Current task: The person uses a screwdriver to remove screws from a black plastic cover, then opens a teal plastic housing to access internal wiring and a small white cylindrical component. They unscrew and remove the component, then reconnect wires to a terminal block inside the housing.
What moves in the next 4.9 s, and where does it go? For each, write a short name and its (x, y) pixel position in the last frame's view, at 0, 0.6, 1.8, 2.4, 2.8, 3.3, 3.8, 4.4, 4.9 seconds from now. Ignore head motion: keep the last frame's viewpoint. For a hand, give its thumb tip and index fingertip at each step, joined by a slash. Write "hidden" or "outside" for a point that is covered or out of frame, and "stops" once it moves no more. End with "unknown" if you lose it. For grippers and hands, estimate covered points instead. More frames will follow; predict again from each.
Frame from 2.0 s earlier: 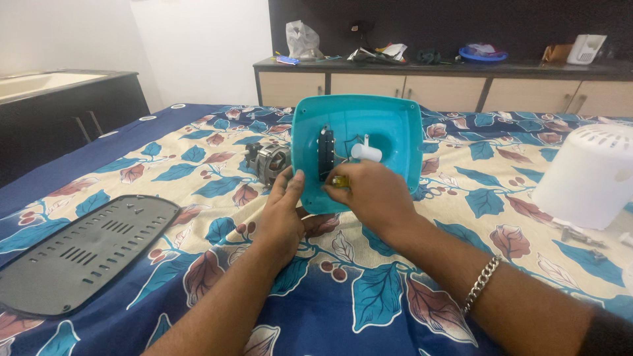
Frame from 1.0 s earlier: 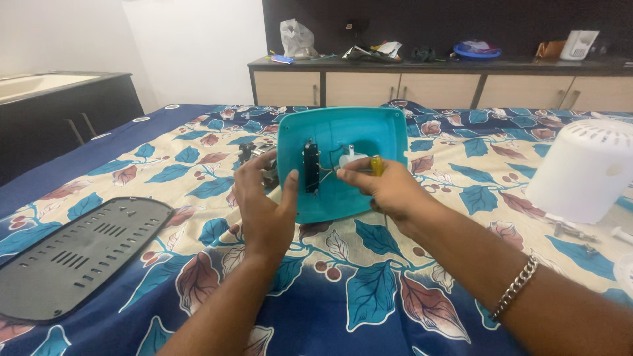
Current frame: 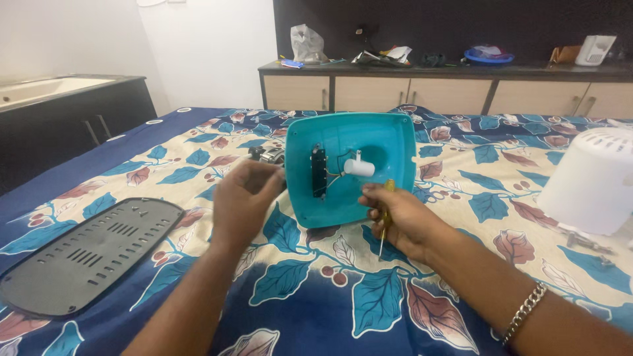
yellow screwdriver: (387, 213) (387, 215) (386, 217) (390, 215) (400, 179) (397, 174) (387, 177) stops
left hand: (281, 176)/(277, 173) (162, 215)/(162, 209) (149, 212)/(123, 200) (124, 196)/(113, 194) (242, 159)/(245, 169) (292, 171)/(290, 175) (271, 171)/(274, 172) stops
right hand: (368, 189)/(362, 188) (371, 191)/(364, 193) (372, 192)/(366, 196) (381, 191)/(370, 190) (416, 159)/(397, 175) (386, 169)/(386, 164) (377, 175)/(378, 167) (375, 180)/(378, 171) (375, 177)/(383, 167)

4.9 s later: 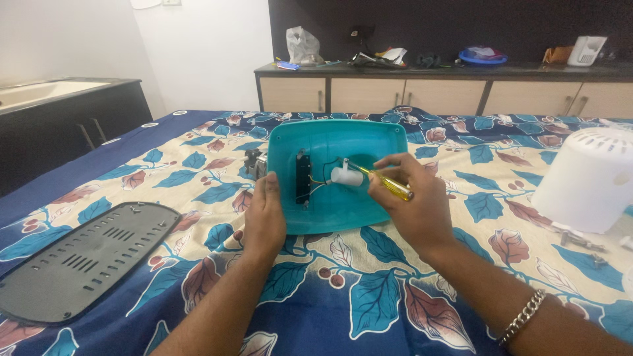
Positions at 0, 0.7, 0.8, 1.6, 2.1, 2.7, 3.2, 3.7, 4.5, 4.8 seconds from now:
yellow screwdriver: (382, 180) (360, 152) (360, 151) (354, 165) (360, 165) (355, 161) (362, 166) stops
left hand: (269, 176)/(271, 179) (326, 155)/(326, 121) (332, 168)/(337, 138) (342, 170)/(338, 148) (344, 160)/(342, 153) (343, 164)/(344, 156) (337, 167)/(343, 148) (338, 167)/(342, 151) (339, 166)/(342, 157) (338, 166)/(340, 158)
right hand: (370, 179)/(379, 169) (349, 159)/(364, 139) (350, 159)/(361, 140) (351, 177)/(349, 157) (352, 179)/(351, 154) (364, 175)/(358, 155) (362, 178)/(368, 161) (367, 180)/(359, 154) (368, 176)/(357, 146) (369, 176)/(363, 146)

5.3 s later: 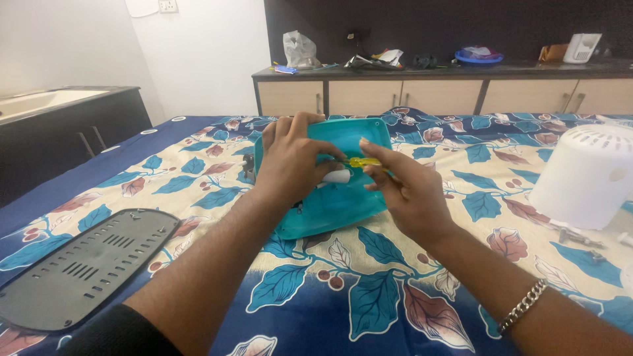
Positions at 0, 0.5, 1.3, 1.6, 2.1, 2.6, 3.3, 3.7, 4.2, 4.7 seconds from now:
yellow screwdriver: (360, 162) (357, 164) (352, 164) (349, 166) (347, 169) (352, 160) (369, 168) (389, 166) (360, 187) (349, 181)
left hand: (337, 170)/(339, 159) (335, 168)/(337, 160) (330, 166)/(335, 145) (337, 181)/(335, 156) (336, 168)/(333, 161) (337, 175)/(335, 152) (332, 169)/(330, 159) stops
right hand: (367, 173)/(361, 145) (356, 178)/(360, 140) (356, 181)/(352, 154) (361, 182)/(347, 151) (352, 182)/(345, 160) (366, 172)/(357, 152) (366, 175)/(360, 164) (372, 160)/(373, 169) (344, 191)/(349, 166) (338, 185)/(340, 163)

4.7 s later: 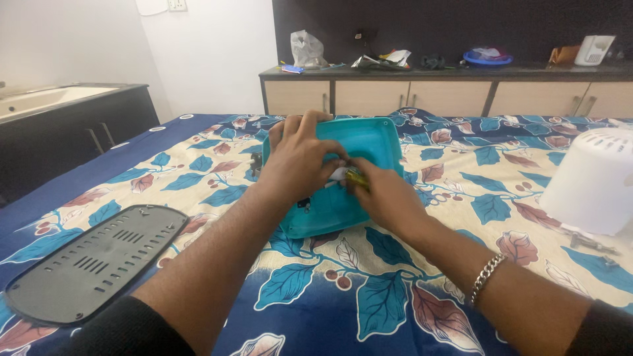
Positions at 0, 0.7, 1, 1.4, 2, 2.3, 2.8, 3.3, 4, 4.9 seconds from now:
yellow screwdriver: (357, 179) (359, 178) (374, 168) (378, 161) (351, 186) (352, 194) (336, 217) (338, 217) (356, 193) (377, 199)
white cylindrical capacitor with wires: (339, 174) (338, 175) (360, 191) (351, 216) (351, 216) (351, 216) (351, 216) (351, 216) (351, 216) (354, 212)
left hand: (341, 166)/(343, 159) (341, 167)/(340, 158) (335, 140)/(333, 135) (326, 166)/(329, 154) (324, 193)/(298, 147) (305, 196)/(308, 179) (160, 226)/(154, 208) (141, 228)/(145, 208) (194, 195)/(195, 183) (342, 227)/(334, 196)
right hand: (346, 183)/(348, 162) (348, 183)/(351, 164) (357, 165)/(362, 173) (360, 160)/(355, 172) (332, 189)/(324, 200) (331, 197)/(329, 204) (317, 222)/(319, 221) (318, 222)/(320, 223) (337, 194)/(334, 191) (366, 223)/(367, 194)

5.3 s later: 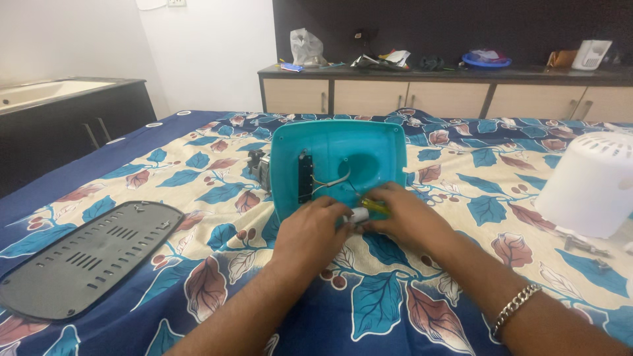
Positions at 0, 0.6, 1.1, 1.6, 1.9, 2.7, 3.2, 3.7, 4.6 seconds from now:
yellow screwdriver: (374, 207) (395, 180) (396, 179) (393, 182) (393, 183) (386, 192) (378, 198) (461, 159) (510, 222)
white cylindrical capacitor with wires: (357, 215) (368, 176) (370, 176) (368, 180) (367, 180) (363, 190) (357, 213) stops
left hand: (352, 227)/(347, 217) (313, 175)/(306, 163) (293, 226)/(297, 144) (299, 222)/(293, 155) (300, 222)/(292, 155) (304, 222)/(293, 154) (318, 210)/(301, 153) (365, 219)/(365, 196) (335, 198)/(328, 174)
right hand: (363, 229)/(362, 201) (367, 189)/(365, 173) (369, 182)/(366, 172) (368, 187)/(367, 175) (368, 188)/(367, 176) (363, 203)/(364, 183) (360, 212)/(362, 191) (441, 164)/(449, 166) (428, 206)/(435, 203)

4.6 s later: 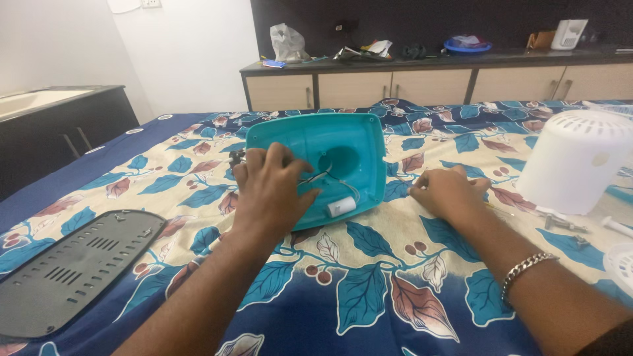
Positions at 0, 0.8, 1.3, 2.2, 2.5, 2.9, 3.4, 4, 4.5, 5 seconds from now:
yellow screwdriver: (491, 206) hidden hidden (463, 198) stops
white cylindrical capacitor with wires: (341, 207) (346, 203) (345, 211) (370, 218) (381, 215) (393, 211) (364, 213) (354, 243) (359, 224) (357, 222)
left hand: (315, 194)/(306, 170) (343, 194)/(324, 180) (322, 175)/(330, 178) (320, 186)/(316, 162) (314, 179)/(317, 173) (306, 179)/(311, 176) (335, 185)/(343, 198) (338, 188)/(343, 182) (333, 189)/(338, 190) (332, 186)/(337, 188)
right hand: (410, 196)/(417, 192) (424, 198)/(427, 192) (410, 135)/(408, 138) (359, 188)/(361, 181) (356, 199)/(357, 189) (373, 177)/(376, 173) (362, 178)/(363, 178) (353, 192)/(358, 189) (353, 179)/(360, 175) (354, 175)/(361, 174)

